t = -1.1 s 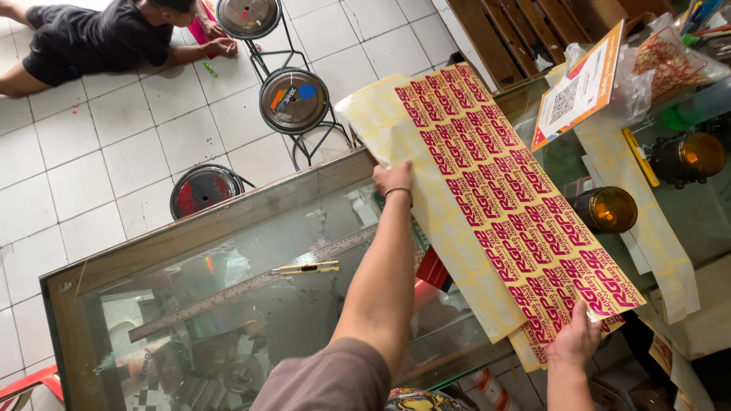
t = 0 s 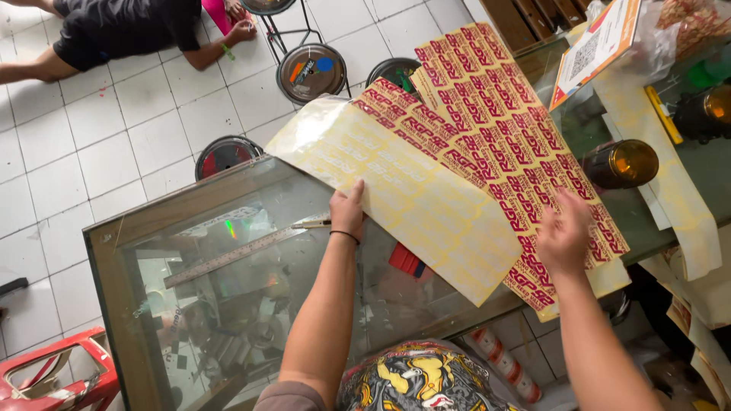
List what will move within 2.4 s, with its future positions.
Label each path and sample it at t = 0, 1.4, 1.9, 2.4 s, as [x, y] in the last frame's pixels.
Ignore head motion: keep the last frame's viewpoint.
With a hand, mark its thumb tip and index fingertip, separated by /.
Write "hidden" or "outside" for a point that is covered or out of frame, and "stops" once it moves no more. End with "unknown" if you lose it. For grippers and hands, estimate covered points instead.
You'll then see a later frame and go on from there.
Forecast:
pale yellow sticker sheet: [397, 196] [362, 182] [141, 310] [214, 359]
left hand: [362, 184]/[357, 189] [330, 173]/[328, 169] [60, 373]/[14, 349] [245, 380]/[243, 379]
right hand: [549, 217]/[554, 202] [469, 199]/[472, 174] [478, 198]/[478, 169] [337, 240]/[329, 230]

